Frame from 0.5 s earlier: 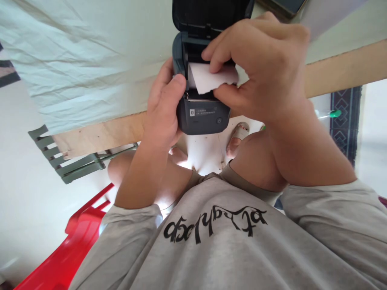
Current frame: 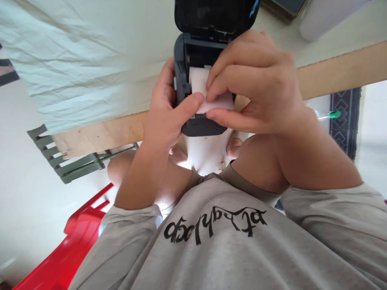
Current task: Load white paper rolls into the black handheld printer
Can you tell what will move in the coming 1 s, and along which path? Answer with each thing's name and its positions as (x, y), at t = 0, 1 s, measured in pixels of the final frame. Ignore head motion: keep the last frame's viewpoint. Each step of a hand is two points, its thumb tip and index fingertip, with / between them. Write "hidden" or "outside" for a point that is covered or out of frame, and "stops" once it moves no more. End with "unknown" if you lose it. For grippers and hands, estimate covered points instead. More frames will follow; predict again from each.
black handheld printer: (203, 68) (210, 84)
thick white paper roll with small core: (207, 87) (213, 115)
left hand: (196, 99)/(194, 65) (203, 124)/(194, 74)
right hand: (215, 111)/(213, 99) outside/(232, 16)

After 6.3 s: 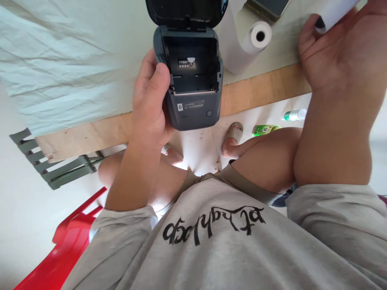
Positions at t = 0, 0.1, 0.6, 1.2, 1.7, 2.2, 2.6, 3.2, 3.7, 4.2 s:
black handheld printer: (189, 77) (189, 77) (189, 78) (189, 81) (184, 59) (195, 62) (196, 77) (190, 79) (191, 69) (184, 70)
thin white paper roll with wide black core: (334, 13) (328, 8) (333, 14) (203, 53) (191, 88) (198, 92) (199, 114) (193, 120) (196, 111) (188, 107)
left hand: (163, 60)/(176, 46) (164, 61)/(175, 45) (163, 60)/(176, 47) (165, 61)/(173, 45) (163, 68)/(177, 50) (194, 109)/(178, 48) (185, 95)/(176, 46) (186, 91)/(180, 50) (148, 60)/(166, 21) (136, 56)/(179, 47)
right hand: outside outside outside (212, 69)/(191, 44) (199, 108)/(203, 103) (246, 46)/outside (198, 82)/(193, 41) (203, 103)/(189, 16) (199, 96)/(198, 16) (195, 90)/(189, 23)

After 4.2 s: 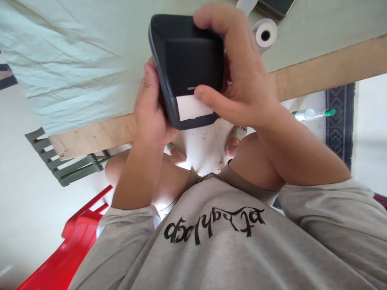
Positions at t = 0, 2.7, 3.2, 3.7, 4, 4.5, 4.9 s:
thick white paper roll with small core: (264, 35) (264, 35) (264, 35) (254, 41) (249, 41) (266, 51) (260, 47)
thin white paper roll with wide black core: (192, 107) (353, 12) (339, 13) (324, 14) stops
left hand: (143, 58)/(184, 49) (159, 59)/(187, 62) (159, 60)/(191, 61) (159, 59)/(187, 62) (164, 60)/(181, 62) (158, 60)/(187, 62) (160, 66)/(186, 66)
right hand: (199, 91)/(194, 26) (321, 15)/outside unknown

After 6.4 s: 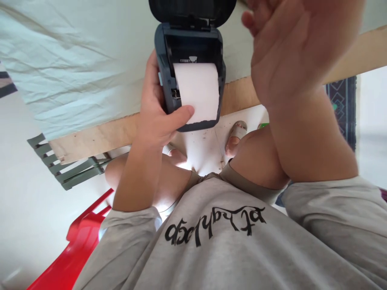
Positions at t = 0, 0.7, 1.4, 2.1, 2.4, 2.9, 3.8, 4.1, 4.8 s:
black handheld printer: (190, 63) (192, 75) (191, 75) (191, 74) (186, 74) (194, 78) (192, 67) (197, 68) (183, 71)
thick white paper roll with small core: (197, 87) (199, 112) (199, 112) (199, 108) (193, 108) (192, 115) (198, 85) (209, 87) (265, 26)
left hand: (188, 120)/(170, 50) (183, 101)/(172, 53) (184, 99)/(171, 54) (148, 62)/(171, 38) (145, 64)/(164, 45) (153, 62)/(174, 44) (175, 79)/(187, 51) (178, 82)/(185, 51) (154, 63)/(169, 54)

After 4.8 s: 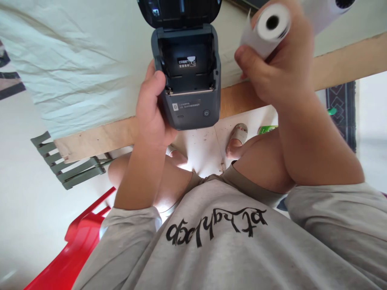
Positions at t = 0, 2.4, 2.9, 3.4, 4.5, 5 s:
black handheld printer: (187, 74) (191, 76) (191, 76) (191, 81) (193, 88) (188, 68)
thick white paper roll with small core: (265, 34) (249, 52) stops
thin white paper roll with wide black core: (328, 11) (308, 20) (330, 15) hidden (198, 62) (190, 87)
left hand: (160, 67)/(175, 58) (167, 71)/(178, 59) (170, 71)/(178, 59) (175, 74)/(178, 53) (176, 79)/(177, 54) (190, 98)/(176, 57)
right hand: (236, 58)/(243, 41) outside outside unknown

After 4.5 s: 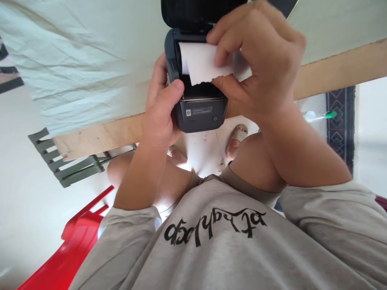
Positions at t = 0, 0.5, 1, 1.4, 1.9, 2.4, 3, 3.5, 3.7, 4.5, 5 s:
black handheld printer: (198, 89) (195, 68) (205, 77) (202, 79) (202, 79) (202, 78) (202, 76) (203, 69) (200, 67) (199, 76) (204, 75)
thin white paper roll with wide black core: (207, 62) (198, 87) (206, 105) (205, 116) (205, 114) (206, 112) (204, 104) (206, 81) (200, 84) (284, 40) (347, 7)
left hand: (182, 79)/(184, 54) (196, 99)/(183, 56) (201, 114)/(187, 63) (187, 90)/(189, 60) (192, 83)/(193, 65) (167, 63)/(193, 70) (161, 57)/(194, 65) (181, 66)/(196, 63) (182, 68)/(194, 61) (179, 76)/(188, 64) (182, 69)/(196, 60)
right hand: (220, 73)/(221, 65) (209, 125)/(214, 105) unknown

